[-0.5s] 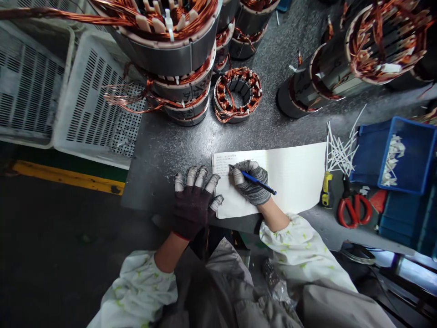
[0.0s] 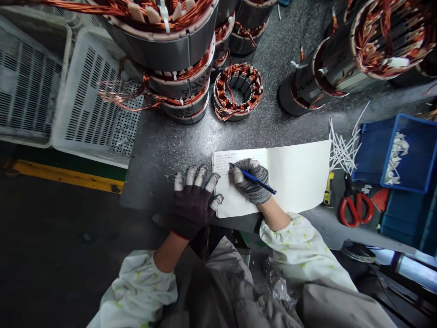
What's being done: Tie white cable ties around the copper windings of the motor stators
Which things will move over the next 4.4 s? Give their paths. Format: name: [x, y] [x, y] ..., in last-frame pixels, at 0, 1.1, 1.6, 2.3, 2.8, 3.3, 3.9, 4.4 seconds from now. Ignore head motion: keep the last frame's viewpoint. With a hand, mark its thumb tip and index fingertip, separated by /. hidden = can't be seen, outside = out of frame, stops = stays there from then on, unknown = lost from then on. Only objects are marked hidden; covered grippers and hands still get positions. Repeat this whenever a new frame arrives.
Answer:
blue pen: [253, 179] [255, 179] [254, 179] [281, 186] [272, 186] [269, 187] stops
right hand: [234, 169]/[233, 169] [235, 169]/[234, 169] [236, 170]/[234, 170] [258, 176]/[257, 178] [252, 175]/[251, 177] [249, 176]/[248, 177] stops

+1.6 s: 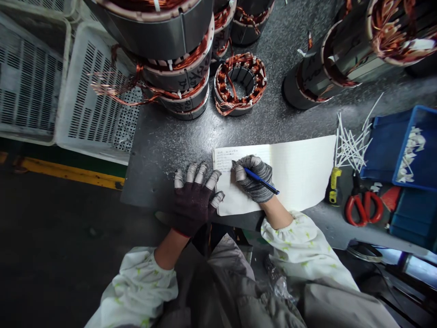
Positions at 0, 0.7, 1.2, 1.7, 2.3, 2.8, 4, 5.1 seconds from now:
blue pen: [256, 177] [284, 184] [275, 184] [272, 184] [270, 184] stops
right hand: [238, 167]/[235, 167] [260, 174]/[260, 175] [254, 172]/[253, 175] [251, 173]/[250, 175] [251, 173]/[250, 173] [250, 173]/[249, 173] [249, 172]/[249, 171] [247, 172]/[248, 169]

